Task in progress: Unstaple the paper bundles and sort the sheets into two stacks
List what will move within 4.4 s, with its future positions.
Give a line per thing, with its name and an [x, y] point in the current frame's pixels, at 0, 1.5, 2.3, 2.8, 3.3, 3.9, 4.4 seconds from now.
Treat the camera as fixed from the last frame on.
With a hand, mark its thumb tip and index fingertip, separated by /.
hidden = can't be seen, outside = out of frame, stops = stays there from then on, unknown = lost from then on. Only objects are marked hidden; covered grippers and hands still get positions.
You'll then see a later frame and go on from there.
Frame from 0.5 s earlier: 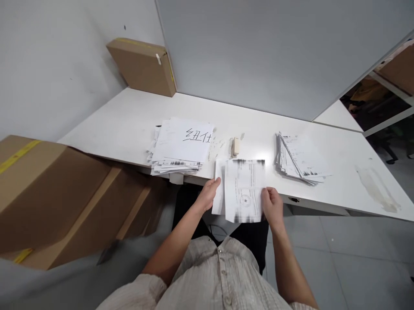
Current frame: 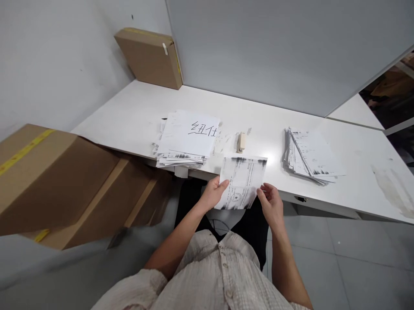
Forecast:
printed paper with round stamp and black smudges: [241, 183] [250, 156] [278, 147] [269, 152] [267, 159] [261, 193] [262, 175]
left hand: [231, 181]/[234, 177] [230, 135]/[233, 131] [241, 159]/[242, 157] [236, 151]/[239, 149] [239, 157]/[230, 163] [248, 167]/[244, 172] [232, 149]/[241, 141]
right hand: [258, 189]/[262, 184] [264, 157]/[264, 159] [280, 159]/[282, 154] [286, 163]/[291, 155] unknown

